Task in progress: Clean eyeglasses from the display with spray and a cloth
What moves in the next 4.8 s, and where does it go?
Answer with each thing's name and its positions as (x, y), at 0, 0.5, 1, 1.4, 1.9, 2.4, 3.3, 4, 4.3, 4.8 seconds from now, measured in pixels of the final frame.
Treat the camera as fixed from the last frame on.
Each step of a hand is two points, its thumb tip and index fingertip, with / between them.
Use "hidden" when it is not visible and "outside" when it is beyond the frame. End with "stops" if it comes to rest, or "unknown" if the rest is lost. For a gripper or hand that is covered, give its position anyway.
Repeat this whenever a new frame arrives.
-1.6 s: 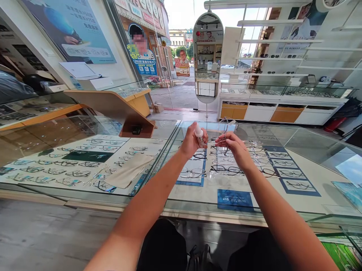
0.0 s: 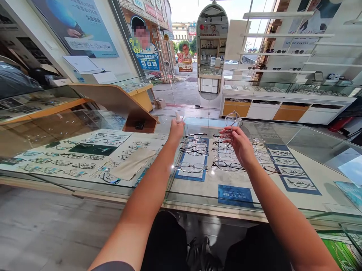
small white spray bottle: (178, 118) (162, 125) (160, 122) (162, 127) stops
round thin-rimmed eyeglasses: (231, 126) (230, 129) (231, 128) (231, 129) (230, 130) (230, 131) (228, 132) (230, 129) (227, 130) (219, 136)
beige cleaning cloth: (134, 163) (134, 163) (134, 163) (134, 163) (134, 163) (136, 166) (130, 170) (197, 142) (212, 132) (208, 136)
left hand: (184, 121)/(181, 121) (170, 129)/(166, 127) (164, 123)/(155, 115) (132, 151)/(130, 149) (128, 160)/(117, 170) (136, 159)/(127, 165) (142, 152)/(130, 157) (202, 123)/(192, 129) (213, 116)/(205, 121) (206, 120)/(209, 125)
right hand: (232, 132)/(226, 130) (231, 133)/(225, 131) (231, 133)/(226, 130) (231, 134)/(226, 131) (229, 136)/(224, 133) (227, 136)/(222, 134) (226, 138)/(221, 135) (229, 135)/(223, 133) (229, 135)/(223, 136) (220, 141)/(215, 145)

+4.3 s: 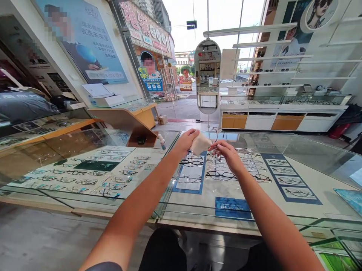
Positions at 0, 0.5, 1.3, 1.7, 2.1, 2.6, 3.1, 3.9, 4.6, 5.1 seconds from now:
round thin-rimmed eyeglasses: (215, 142) (208, 147) stops
left hand: (203, 130)/(198, 135) (198, 134)/(201, 138) (198, 136)/(202, 135) (201, 140)/(202, 135) (205, 141)/(208, 143) (205, 142)/(209, 146) (207, 147)/(209, 146) (207, 140)/(208, 146) (210, 145)/(208, 145) (203, 138)/(208, 145)
right hand: (217, 145)/(212, 147) (209, 151)/(206, 155) (212, 151)/(207, 153) (211, 151)/(207, 154) (211, 151)/(207, 154) (213, 148)/(209, 152) (212, 150)/(208, 155) (210, 151)/(208, 156) stops

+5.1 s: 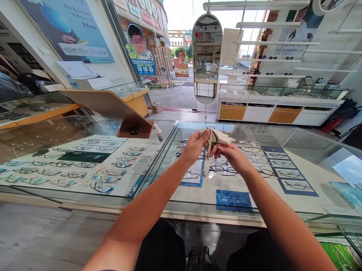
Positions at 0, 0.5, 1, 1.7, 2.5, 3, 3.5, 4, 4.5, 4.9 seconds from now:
round thin-rimmed eyeglasses: (214, 142) (217, 140) (216, 141) (216, 142) (226, 131) (224, 134) stops
beige cleaning cloth: (215, 139) (215, 137) (215, 138) (215, 139) (214, 141) (220, 151) (221, 149) (219, 154) (221, 151) (222, 155)
left hand: (211, 131)/(215, 139) (221, 143)/(215, 138) (214, 135)/(215, 136) (215, 139)/(215, 139) (211, 130)/(213, 138) (222, 140)/(221, 151) (227, 151)/(226, 147) (221, 139)/(221, 142) (225, 146)/(226, 142) (222, 141)/(224, 140)
right hand: (217, 147)/(213, 154) (218, 147)/(214, 154) (220, 145)/(216, 152) (220, 146)/(216, 154) (231, 136)/(226, 140) (225, 138)/(218, 140) (227, 137)/(220, 138) (222, 139)/(213, 136) (224, 137)/(218, 137) (223, 138)/(216, 139)

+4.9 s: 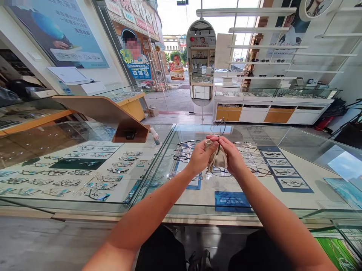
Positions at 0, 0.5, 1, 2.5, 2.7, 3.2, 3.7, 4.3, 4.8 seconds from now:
round thin-rimmed eyeglasses: (219, 136) (219, 135) (219, 135) (219, 135) (218, 136) (220, 136) (232, 131) (235, 130) (237, 129)
beige cleaning cloth: (218, 157) (219, 155) (216, 155) (214, 156) (214, 157) (215, 157) (212, 145) (221, 149) (173, 134)
left hand: (218, 142)/(220, 142) (220, 146)/(220, 143) (216, 140)/(217, 143) (218, 142)/(217, 143) (215, 140)/(216, 146) (220, 144)/(220, 143) (207, 132)/(210, 140) (224, 147)/(231, 146) (174, 118)/(176, 130)
right hand: (218, 140)/(212, 141) (220, 140)/(212, 139) (218, 140)/(211, 138) (217, 140)/(209, 137) (219, 139)/(210, 137) (218, 138)/(210, 138) (230, 132)/(223, 132) (231, 134)/(225, 133) (234, 134)/(228, 134)

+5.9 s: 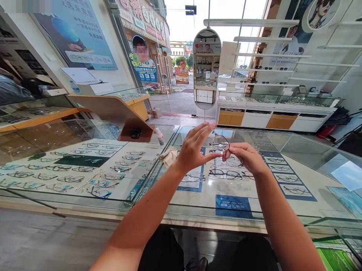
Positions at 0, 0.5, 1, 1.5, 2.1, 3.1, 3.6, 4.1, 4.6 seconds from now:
round thin-rimmed eyeglasses: (223, 145) (233, 140) (258, 105) (233, 88) (235, 86) (231, 85) (232, 87) (232, 89) (233, 91)
left hand: (222, 156)/(218, 126) (231, 147)/(225, 129) (242, 123)/(240, 93) (223, 103)/(211, 77) (222, 100)/(209, 78) (218, 95)/(208, 78) (221, 99)/(210, 83) (222, 99)/(210, 83) (225, 101)/(211, 87)
right hand: (229, 148)/(227, 160) (240, 139)/(234, 151) (281, 87)/(256, 119) (240, 109)/(254, 79) (246, 99)/(257, 79) (247, 97)/(256, 82) (249, 98)/(255, 83) (246, 101)/(252, 85) (248, 101)/(250, 85)

